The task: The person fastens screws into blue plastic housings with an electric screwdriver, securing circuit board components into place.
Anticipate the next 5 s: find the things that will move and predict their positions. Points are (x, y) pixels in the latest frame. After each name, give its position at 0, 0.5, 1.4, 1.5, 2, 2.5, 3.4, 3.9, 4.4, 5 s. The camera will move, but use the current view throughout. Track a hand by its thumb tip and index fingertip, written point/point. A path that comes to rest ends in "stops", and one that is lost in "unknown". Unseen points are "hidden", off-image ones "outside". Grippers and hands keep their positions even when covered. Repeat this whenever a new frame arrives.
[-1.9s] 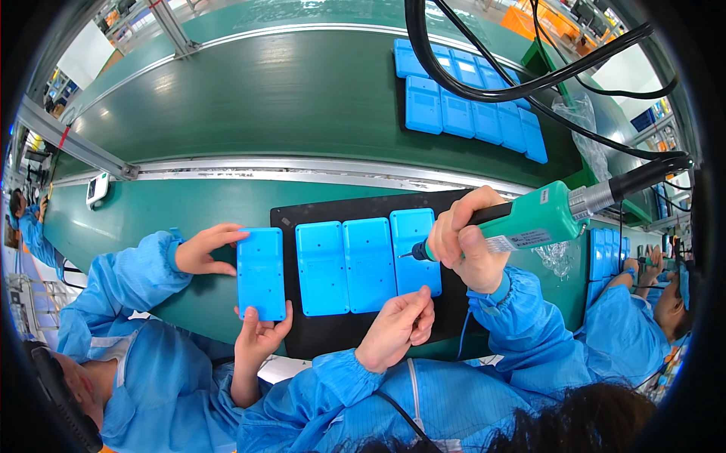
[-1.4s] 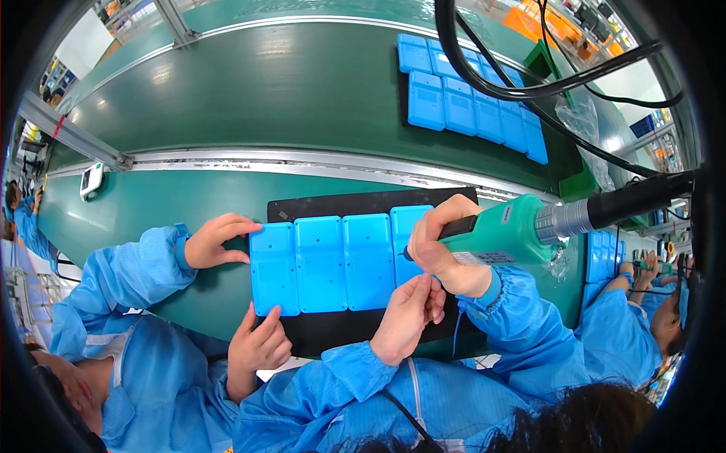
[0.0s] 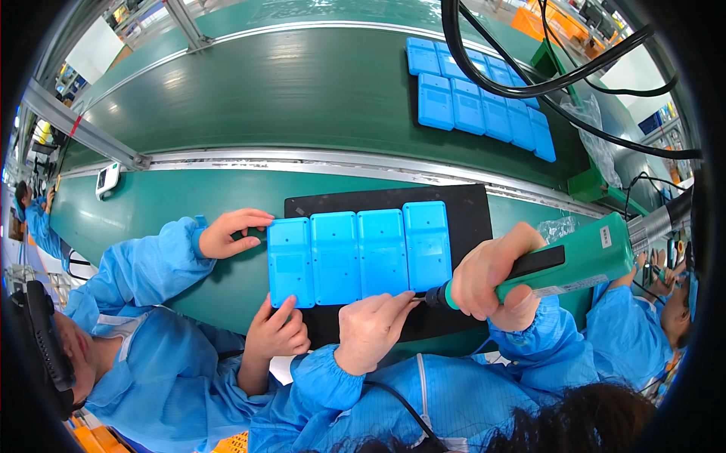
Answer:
green electric screwdriver: (559, 264) (545, 236) (504, 245) (500, 243) (542, 253) (545, 277) (468, 220) (441, 230) (420, 229) (498, 229)
left hand: (408, 301)/(406, 296) (366, 297)/(376, 276) (378, 280)/(394, 275) (377, 279)/(394, 279) (379, 281)/(379, 311) (383, 290)/(390, 302) (378, 308)/(400, 314) (408, 287)/(427, 285) (409, 290)/(425, 289) (348, 273)/(364, 280)
right hand: (523, 303)/(499, 267) (492, 255)/(485, 230) (415, 258)/(432, 238) (411, 262)/(427, 242) (498, 277)/(474, 248) (504, 318)/(478, 279) (389, 245)/(397, 224) (353, 261)/(367, 238) (339, 269)/(355, 242) (466, 266)/(435, 226)

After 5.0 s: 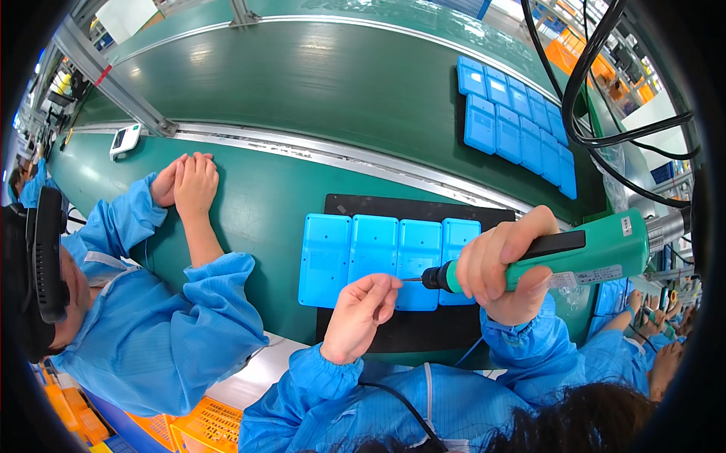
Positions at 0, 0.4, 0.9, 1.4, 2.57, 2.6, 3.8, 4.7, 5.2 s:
green electric screwdriver: (569, 256) (573, 255) (560, 255) (541, 245) (502, 244) (501, 243) (509, 268) (454, 221) (439, 228)
left hand: (385, 278)/(398, 287) (412, 301)/(403, 299) (405, 296)/(403, 288) (396, 290)/(397, 276) (360, 282)/(371, 306) (360, 281)/(370, 304) (382, 297)/(381, 294) (365, 321)/(366, 278) (369, 324)/(368, 280)
right hand: (549, 283)/(513, 247) (557, 282)/(517, 252) (537, 285)/(502, 258) (509, 277)/(485, 247) (436, 258)/(442, 242) (434, 259)/(442, 243) (468, 301)/(450, 268) (371, 254)/(380, 224) (349, 264)/(361, 234)

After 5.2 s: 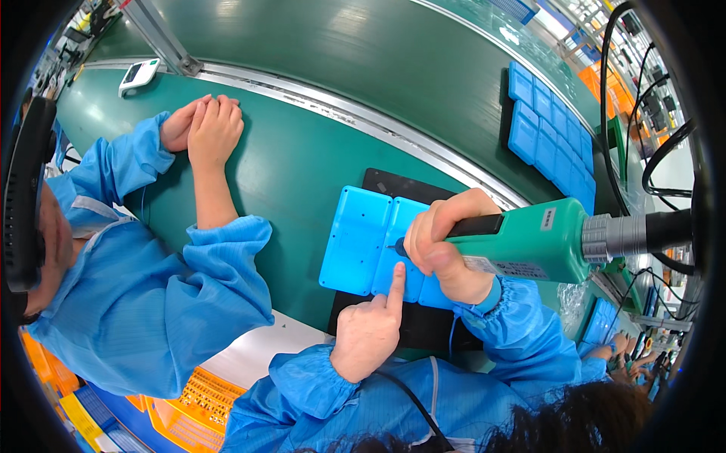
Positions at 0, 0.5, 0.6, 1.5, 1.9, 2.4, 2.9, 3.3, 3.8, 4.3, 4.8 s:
green electric screwdriver: (516, 240) (510, 235) (531, 239) (618, 262) (616, 249) (625, 259) (638, 304) (648, 316) (636, 296) (626, 316) (624, 326)
blue plastic housing: (355, 240) (355, 240) (355, 240) (388, 252) (401, 253) (423, 250) stops
blue plastic housing: (396, 242) (396, 242) (396, 242) (430, 261) (443, 263) (465, 266) stops
blue plastic housing: (434, 291) (434, 291) (434, 291) (492, 275) (503, 276) (509, 282) stops
blue plastic housing: (504, 226) (504, 226) (508, 235) (529, 291) (528, 284) (535, 273) (542, 262) stops
left hand: (386, 313)/(396, 268) (383, 309)/(398, 266) (348, 280)/(354, 244) (341, 257)/(352, 238) (346, 261)/(357, 240) (345, 258)/(359, 249) (367, 264)/(381, 278) (418, 276)/(403, 304) (434, 284)/(420, 315) (444, 295)/(444, 310) (439, 295)/(439, 315)
right hand: (414, 259)/(428, 227) (414, 257)/(432, 226) (456, 255)/(462, 221) (625, 254)/(604, 239) (619, 243)/(598, 226) (626, 255)/(606, 235) (649, 302)/(631, 286) (653, 320)/(635, 291) (637, 298)/(607, 281) (611, 334)/(592, 303) (598, 344)/(587, 311)

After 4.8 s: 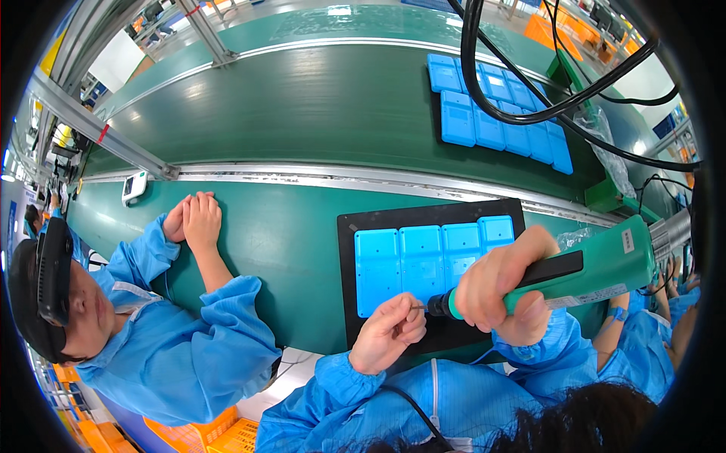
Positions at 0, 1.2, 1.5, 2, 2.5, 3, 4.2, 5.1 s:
green electric screwdriver: (569, 274) (480, 186) (460, 193) (512, 191) (502, 218) (501, 237) (432, 191) (360, 195)
left hand: (401, 300)/(408, 318) (385, 257)/(383, 281) (399, 258)/(407, 276) (406, 283)/(405, 279) (399, 286)/(396, 280) (399, 285)/(398, 281) (384, 283)/(411, 291) (396, 270)/(414, 272)
right hand: (524, 308)/(507, 274) (404, 202)/(418, 195) (381, 216)/(400, 204) (473, 191)/(461, 188) (481, 240)/(454, 231) (467, 261)/(451, 242) (356, 212)/(372, 197) (314, 228)/(330, 214)

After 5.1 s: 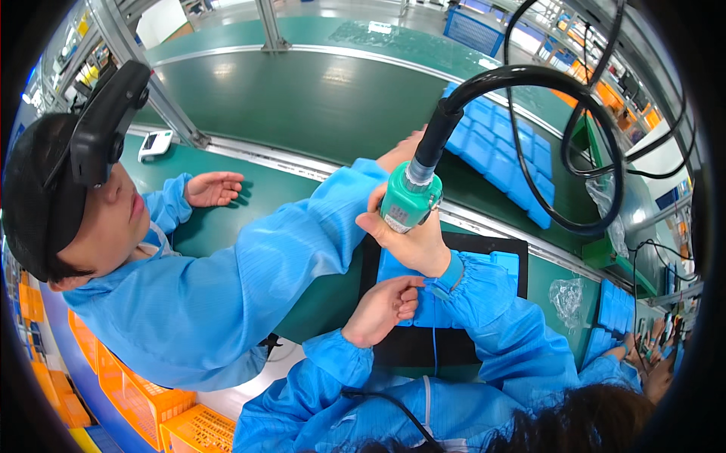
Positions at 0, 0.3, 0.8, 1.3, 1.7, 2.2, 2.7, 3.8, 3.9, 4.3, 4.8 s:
green electric screwdriver: (408, 202) (547, 227) (567, 277) (561, 278) (560, 283) (552, 269) (522, 268) (514, 274) (511, 274) (502, 280) (536, 268)
left hand: (409, 281)/(424, 286) (405, 287)/(417, 287) (404, 305)/(405, 323) (409, 307)/(415, 316) (409, 306)/(412, 326) (408, 317)/(427, 320) (389, 320)/(403, 333) (390, 313)/(402, 326) (390, 308)/(402, 321) (386, 298)/(391, 312) (399, 314)/(399, 315)
right hand: (360, 222)/(376, 212) (500, 229)/(491, 216) (557, 290)/(528, 275) (546, 293)/(520, 274) (538, 296)/(516, 277) (527, 280)/(509, 266) (479, 272)/(474, 260) (457, 281)/(462, 267) (452, 282)/(459, 270) (433, 288)/(448, 281) (489, 284)/(479, 263)

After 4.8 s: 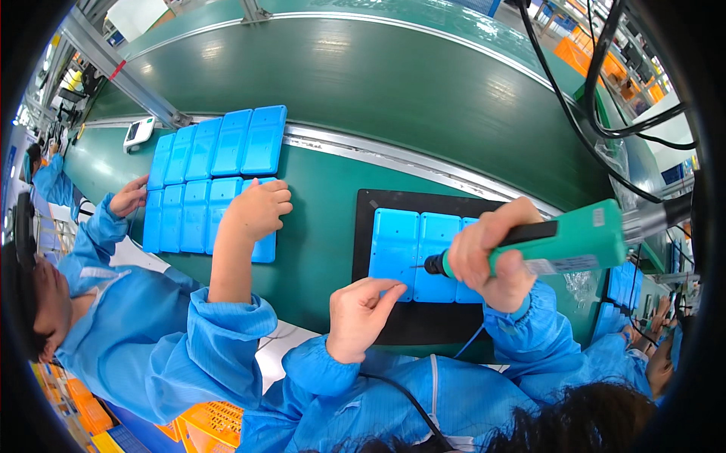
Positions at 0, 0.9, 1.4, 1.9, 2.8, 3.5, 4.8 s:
green electric screwdriver: (552, 243) (505, 237) (472, 217) (464, 211) (448, 232) (537, 322) (571, 291)
left hand: (397, 287)/(398, 288) (356, 285)/(373, 271) (372, 289)/(384, 293) (392, 277)/(399, 280) (399, 278)/(414, 260) (390, 269)/(408, 252) (399, 289)/(412, 297)
right hand: (496, 262)/(484, 234) (439, 252)/(436, 224) (392, 238)/(401, 219) (380, 235)/(391, 213) (361, 250)/(382, 231) (512, 373)/(485, 333) (552, 320)/(528, 287)

